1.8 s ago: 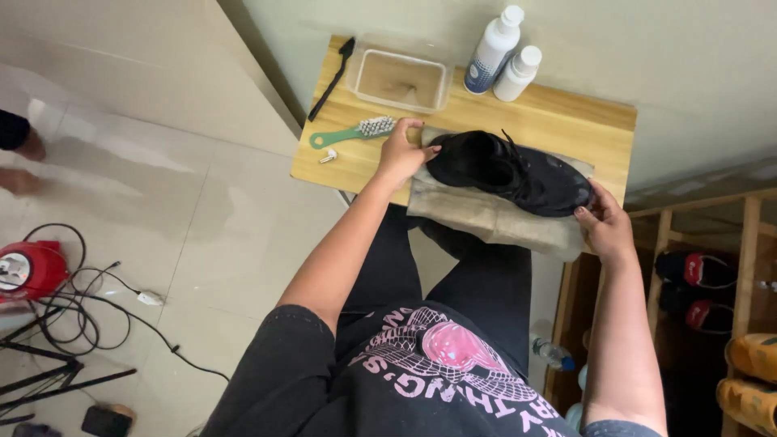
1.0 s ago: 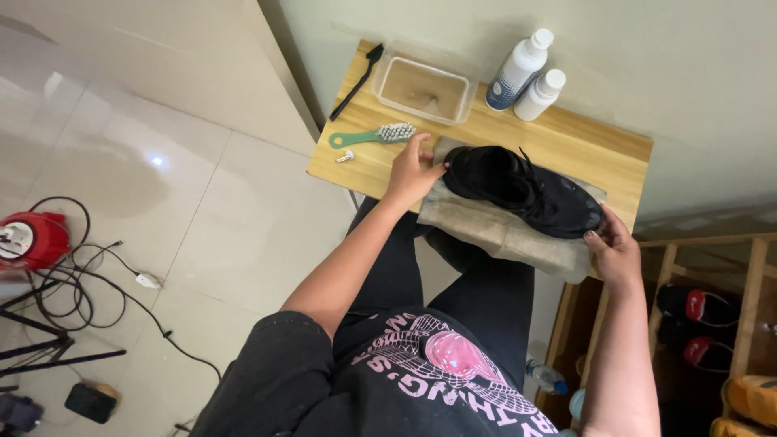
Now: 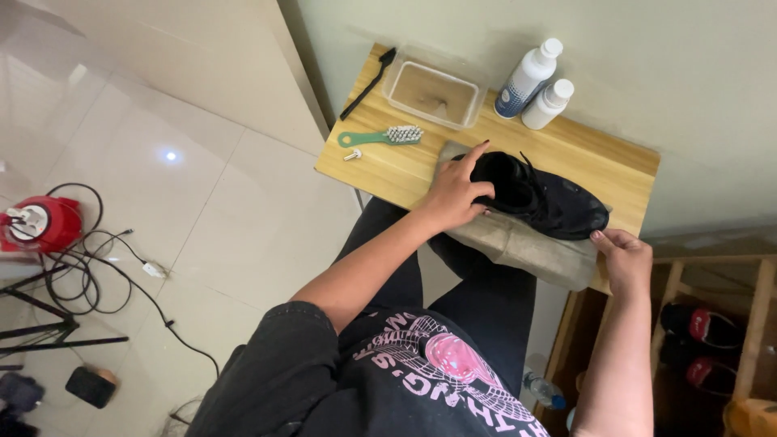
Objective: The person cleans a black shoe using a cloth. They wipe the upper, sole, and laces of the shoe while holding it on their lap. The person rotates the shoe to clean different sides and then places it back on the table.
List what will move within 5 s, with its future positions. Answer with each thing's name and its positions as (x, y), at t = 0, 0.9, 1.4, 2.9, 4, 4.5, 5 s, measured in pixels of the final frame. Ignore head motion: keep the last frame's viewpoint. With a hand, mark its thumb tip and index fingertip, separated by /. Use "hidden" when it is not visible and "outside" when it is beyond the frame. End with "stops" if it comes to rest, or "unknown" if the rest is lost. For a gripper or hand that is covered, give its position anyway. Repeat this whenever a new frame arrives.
grey-beige cloth: (512, 240) (512, 240) (512, 240) (512, 240) (499, 218) (497, 224) (489, 215)
small white earbud: (353, 154) (353, 154) (353, 154) (353, 154) (362, 150) (372, 139) hidden
left hand: (486, 208)/(490, 200) (479, 202)/(484, 207) (479, 202)/(478, 211) (438, 233)/(427, 205) (359, 156)/(356, 141) (376, 141)/(369, 124) (457, 150)/(448, 124)
right hand: (592, 233)/(595, 234) (594, 234)/(613, 202) (591, 236)/(608, 215) (600, 277)/(618, 274) (556, 237)/(569, 214) (553, 237)/(568, 215) (552, 231)/(567, 211)

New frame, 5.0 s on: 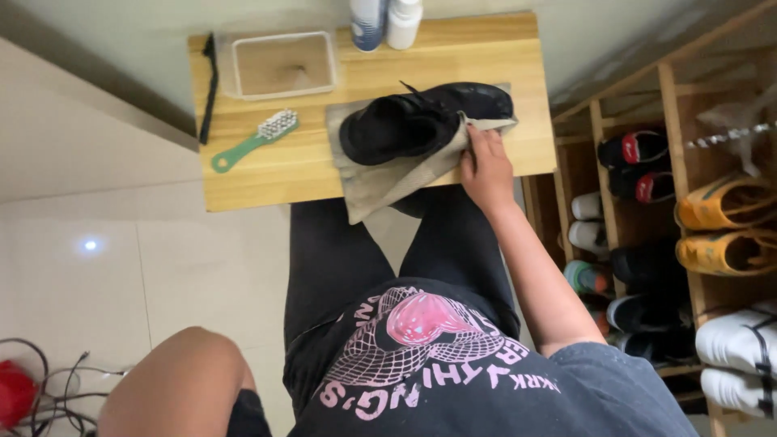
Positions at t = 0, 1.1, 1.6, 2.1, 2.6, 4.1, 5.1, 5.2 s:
black lace-up shoe: (422, 121) (422, 121) (422, 121) (423, 142) (418, 141) (421, 141) (423, 149) (424, 150)
grey-beige cloth: (398, 174) (455, 160) (461, 163) (453, 143) (454, 143) (461, 139) (445, 113) (441, 117)
left hand: (307, 156)/(280, 134) (370, 127)/(350, 108) (406, 168)/(410, 146) (370, 181)/(400, 170) (375, 177)/(400, 166) (375, 180)/(398, 168) (385, 187)/(404, 178) (385, 186)/(403, 176)
right hand: (466, 152)/(469, 127) (543, 140)/(542, 133) (514, 102)/(513, 98) (505, 101)/(512, 106) (490, 124)/(493, 116) (516, 121)/(487, 119) (494, 107)/(486, 104) (504, 112)/(494, 110)

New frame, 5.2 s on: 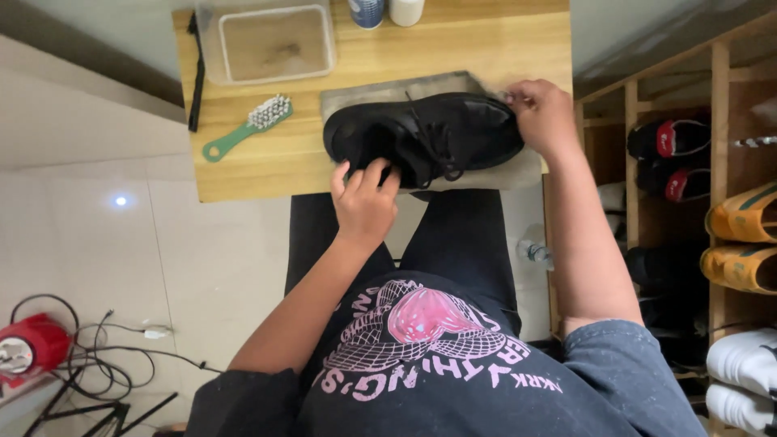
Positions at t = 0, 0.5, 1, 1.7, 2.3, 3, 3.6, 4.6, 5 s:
black lace-up shoe: (424, 140) (426, 125) (423, 127) (403, 119) (431, 99) (412, 139) stops
grey-beige cloth: (427, 121) (466, 180) (466, 180) (466, 180) (466, 180) (488, 149) (446, 147) (461, 151) (466, 149)
left hand: (377, 182)/(397, 172) (390, 142)/(396, 151) (380, 148)/(388, 160) (357, 144)/(357, 128) (393, 115)/(391, 101) (382, 146)/(378, 145) (382, 147)/(382, 140) stops
right hand: (517, 99)/(505, 95) (537, 154)/(549, 152) (510, 167)/(532, 146) (521, 167)/(550, 143) (508, 180)/(502, 188) (516, 106)/(533, 90) (476, 108)/(463, 94) (496, 108)/(472, 62) (503, 112)/(488, 77)

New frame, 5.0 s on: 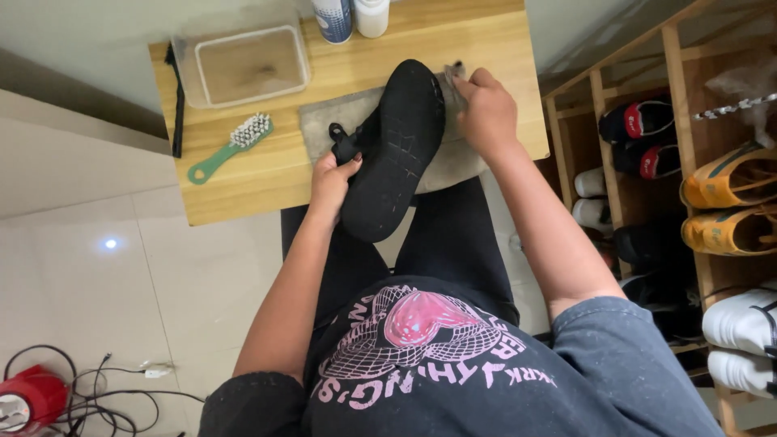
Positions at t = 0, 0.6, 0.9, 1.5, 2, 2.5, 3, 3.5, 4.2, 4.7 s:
black lace-up shoe: (392, 149) (390, 148) (392, 147) (392, 146) (392, 148) (378, 151) stops
grey-beige cloth: (442, 148) (457, 128) (457, 128) (457, 128) (460, 131) (418, 107) (415, 111) (418, 110) (420, 111) (413, 109)
right hand: (473, 110)/(455, 78) (527, 143)/(532, 148) (417, 297)/(417, 292) (491, 177)/(501, 171) (490, 166)/(523, 142) (406, 153)/(401, 150) (417, 162)/(408, 155) (422, 151)/(415, 143) (429, 155)/(415, 155) (405, 153)/(395, 150)

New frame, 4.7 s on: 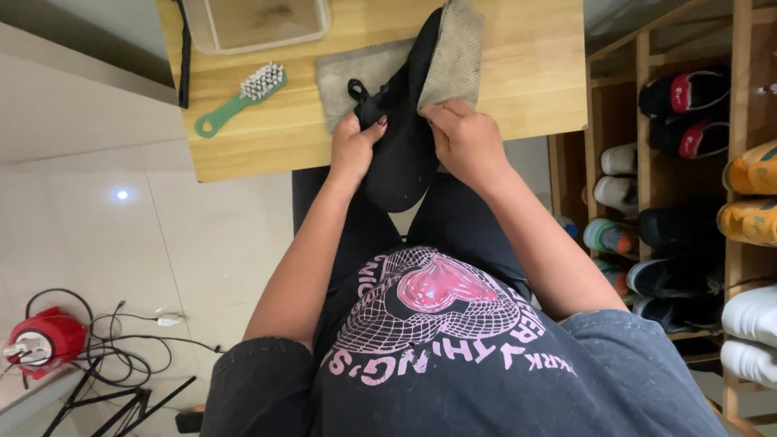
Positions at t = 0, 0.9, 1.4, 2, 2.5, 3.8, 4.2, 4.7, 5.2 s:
black lace-up shoe: (402, 117) (410, 112) (413, 111) (421, 109) stops
grey-beige cloth: (447, 68) (458, 70) (461, 70) (484, 93) (490, 95) (475, 125) (469, 127) (482, 113) (479, 120)
right hand: (434, 119)/(424, 114) (471, 122)/(463, 117) (481, 120)/(475, 105) (506, 84)/(511, 37) (520, 71)/(527, 77) (510, 80)/(480, 52) (492, 66)/(467, 30) (512, 47)/(495, 22) (491, 36)/(474, 22)

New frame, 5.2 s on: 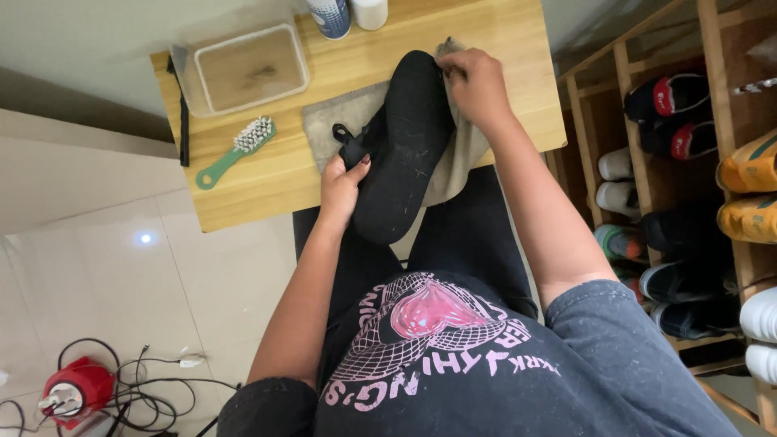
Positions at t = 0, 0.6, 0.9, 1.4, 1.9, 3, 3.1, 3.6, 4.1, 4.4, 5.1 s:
grey-beige cloth: (456, 146) (460, 135) (448, 154) (453, 152) (458, 140) (455, 151) (456, 153) (454, 153) (456, 149) (468, 130) (469, 129)
right hand: (456, 70)/(438, 59) (489, 76)/(471, 54) (457, 95)/(436, 64) (464, 92)/(439, 67) (483, 89)/(467, 64) (478, 104)/(454, 76) (479, 111)/(447, 70) (473, 100)/(444, 69) (473, 103)/(453, 74) (492, 135)/(509, 120) (500, 162)/(510, 169)

